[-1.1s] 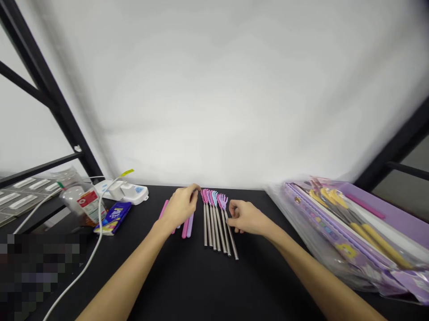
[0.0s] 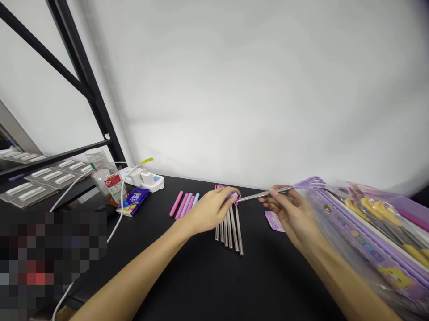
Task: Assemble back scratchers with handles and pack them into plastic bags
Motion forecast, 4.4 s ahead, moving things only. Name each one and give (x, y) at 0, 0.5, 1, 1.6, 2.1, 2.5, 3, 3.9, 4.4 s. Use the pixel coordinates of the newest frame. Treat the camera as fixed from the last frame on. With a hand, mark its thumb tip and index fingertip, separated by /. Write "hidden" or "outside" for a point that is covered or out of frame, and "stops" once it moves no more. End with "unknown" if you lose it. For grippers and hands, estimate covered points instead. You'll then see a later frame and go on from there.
telescopic metal rod with purple claw: (280, 190) (280, 193) (277, 197) (273, 203) (265, 203) (260, 210) (261, 217) (258, 212) (258, 217)
light purple handle grip: (225, 200) (223, 203) (223, 206) (226, 207) (219, 202) (220, 208) (227, 213) (227, 210) (233, 214)
left hand: (236, 198)/(242, 195) (235, 204)/(235, 204) (235, 207)/(234, 208) (241, 210)/(241, 205) (232, 206)/(228, 206) (233, 212)/(227, 215) (239, 216)/(235, 214) (241, 212)/(237, 219) (242, 217)/(238, 214)
right hand: (272, 189)/(273, 188) (269, 192)/(272, 191) (268, 197)/(267, 197) (254, 202)/(258, 209) (275, 203)/(273, 205) (268, 211)/(264, 213) (265, 220)/(272, 230) (265, 212)/(263, 220) (265, 219)/(267, 228)

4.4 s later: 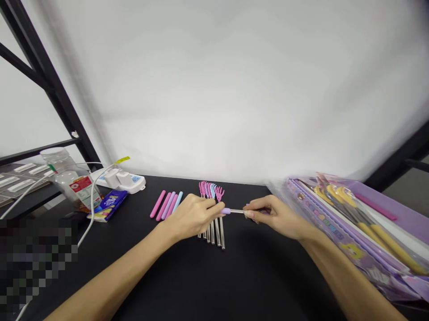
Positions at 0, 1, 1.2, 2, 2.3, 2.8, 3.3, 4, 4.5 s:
telescopic metal rod with purple claw: (238, 211) (234, 206) (236, 208) (229, 210) (230, 209) (233, 213) (235, 207) (240, 214) (239, 201)
light purple handle grip: (214, 210) (211, 206) (216, 208) (211, 213) (211, 209) (216, 212) (217, 208) (222, 212) (220, 201)
left hand: (223, 212)/(219, 210) (217, 207)/(211, 215) (220, 210)/(215, 215) (219, 210)/(213, 224) (222, 210)/(213, 221) (226, 216)/(219, 213) (220, 209)/(214, 217) (225, 214)/(215, 213) (213, 203)/(215, 206)
right hand: (244, 212)/(246, 221) (244, 208)/(238, 208) (245, 208)/(242, 212) (239, 211)/(237, 210) (239, 212)/(240, 214) (236, 214)/(243, 226) (242, 210)/(241, 208) (241, 213)/(254, 226) (251, 203)/(255, 212)

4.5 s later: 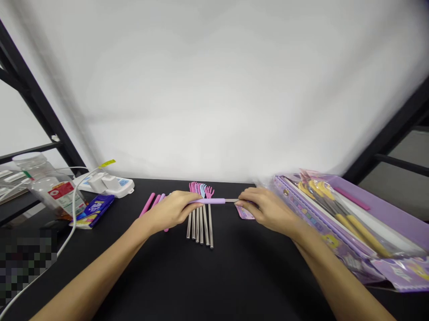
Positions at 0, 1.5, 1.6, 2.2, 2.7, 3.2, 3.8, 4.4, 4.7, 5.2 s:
telescopic metal rod with purple claw: (227, 201) (223, 211) (222, 211) (211, 203) (217, 199) (208, 188) (196, 188) (179, 187) (158, 192) (161, 179)
light purple handle grip: (208, 202) (206, 211) (205, 210) (191, 203) (185, 197) (158, 183) (120, 179) (86, 171) (56, 183) (51, 157)
left hand: (201, 204)/(204, 206) (212, 212)/(208, 210) (213, 213)/(209, 210) (208, 208)/(204, 205) (200, 201)/(195, 199) (183, 188)/(178, 188) (191, 190)/(189, 187) (195, 190)/(188, 187) (209, 197)/(205, 194) (188, 183)/(193, 184)
right hand: (238, 202)/(242, 210) (227, 212)/(237, 225) (227, 212)/(237, 224) (218, 208)/(218, 206) (233, 204)/(244, 206) (241, 196)/(256, 204) (245, 192)/(261, 208) (245, 195)/(257, 208) (241, 195)/(257, 210) (252, 197)/(271, 209)

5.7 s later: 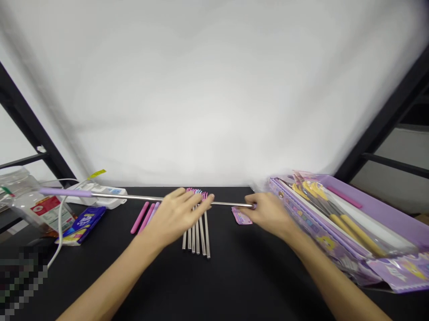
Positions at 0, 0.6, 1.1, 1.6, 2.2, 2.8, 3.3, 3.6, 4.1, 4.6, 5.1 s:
telescopic metal rod with purple claw: (160, 199) (201, 203) (210, 209) (217, 207) (221, 216) (207, 208) (179, 203) (175, 195) (188, 209) (218, 215) (228, 210)
light purple handle grip: (66, 193) (135, 202) (165, 208) (189, 208) (200, 217) (156, 211) (103, 202) (86, 190) (125, 210) (181, 217) (210, 209)
left hand: (201, 203)/(209, 197) (197, 206)/(198, 197) (205, 212)/(204, 206) (195, 210)/(203, 205) (207, 221)/(213, 216) (200, 211)/(202, 207) (190, 201)/(191, 204) (174, 191)/(177, 193) (211, 211)/(211, 207) (219, 219)/(220, 212) (203, 212)/(209, 206)
right hand: (240, 207)/(256, 216) (250, 204)/(261, 212) (241, 211)/(246, 218) (255, 210)/(258, 217) (230, 208)/(239, 221) (235, 199)/(254, 213) (237, 196)/(257, 213) (249, 190)/(268, 209) (236, 202)/(241, 213) (233, 212)/(234, 217) (248, 212)/(247, 215)

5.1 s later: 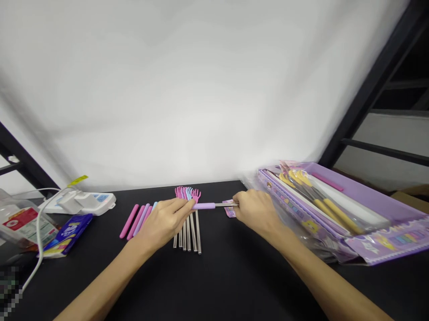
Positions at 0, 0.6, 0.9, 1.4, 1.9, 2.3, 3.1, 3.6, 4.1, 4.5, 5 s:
telescopic metal rod with purple claw: (218, 205) (203, 197) (194, 207) (176, 208) (199, 203) (211, 204) (207, 204) (211, 204) (198, 198) (207, 207) (198, 187)
light purple handle grip: (198, 206) (166, 199) (136, 214) (99, 217) (147, 206) (189, 207) (183, 210) (186, 210) (180, 208) (187, 215) (191, 210)
left hand: (191, 209)/(197, 203) (183, 204)/(182, 199) (194, 208)/(199, 201) (193, 206)/(194, 203) (188, 207)/(192, 202) (185, 211)/(186, 206) (193, 211)/(196, 201) (191, 207)/(198, 201) (187, 206)/(188, 204) (196, 213)/(197, 210) (199, 201)/(211, 206)
right hand: (237, 205)/(237, 208) (226, 193)/(244, 207) (219, 197)/(238, 210) (229, 193)/(244, 206) (238, 203)/(241, 209) (239, 203)/(245, 208) (230, 203)/(228, 201) (227, 200)/(232, 212) (230, 211)/(229, 194) (270, 198)/(269, 192) (245, 189)/(245, 190)

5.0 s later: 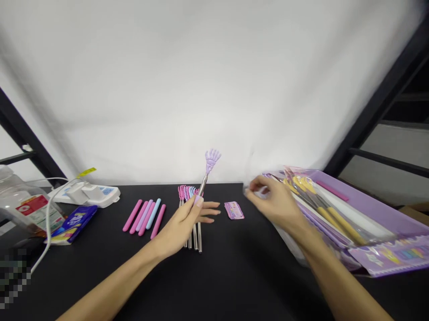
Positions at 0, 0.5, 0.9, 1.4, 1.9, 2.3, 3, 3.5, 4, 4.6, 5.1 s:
telescopic metal rod with purple claw: (203, 186) (175, 174) (194, 185) (197, 216) (203, 211) (210, 205) (213, 199) (229, 194) (237, 191) stops
light purple handle grip: (195, 209) (176, 197) (176, 199) (175, 217) (182, 214) (187, 210) (191, 210) (205, 207) (211, 207) (221, 202) (220, 210)
clear plastic bag: (271, 217) (206, 223) (222, 222) (243, 190) (243, 186) (250, 186) (238, 193) (260, 181) (253, 185) (245, 185) (242, 188)
left hand: (204, 200)/(214, 206) (200, 197)/(187, 196) (190, 196)/(186, 209) (188, 218)/(173, 230) (193, 215)/(191, 218) (194, 211)/(201, 204) (199, 211)/(203, 196) (203, 211)/(206, 191) (210, 218)/(208, 207) (211, 216)/(208, 203) (213, 219)/(210, 201)
right hand: (249, 191)/(249, 192) (213, 221)/(216, 212) (221, 208)/(228, 212) (245, 181)/(247, 188) (244, 179)/(245, 188) (249, 176)/(248, 180) (232, 187)/(229, 187) (236, 188)/(230, 188) (228, 195)/(223, 194) (233, 186)/(232, 188) (228, 188)/(230, 194)

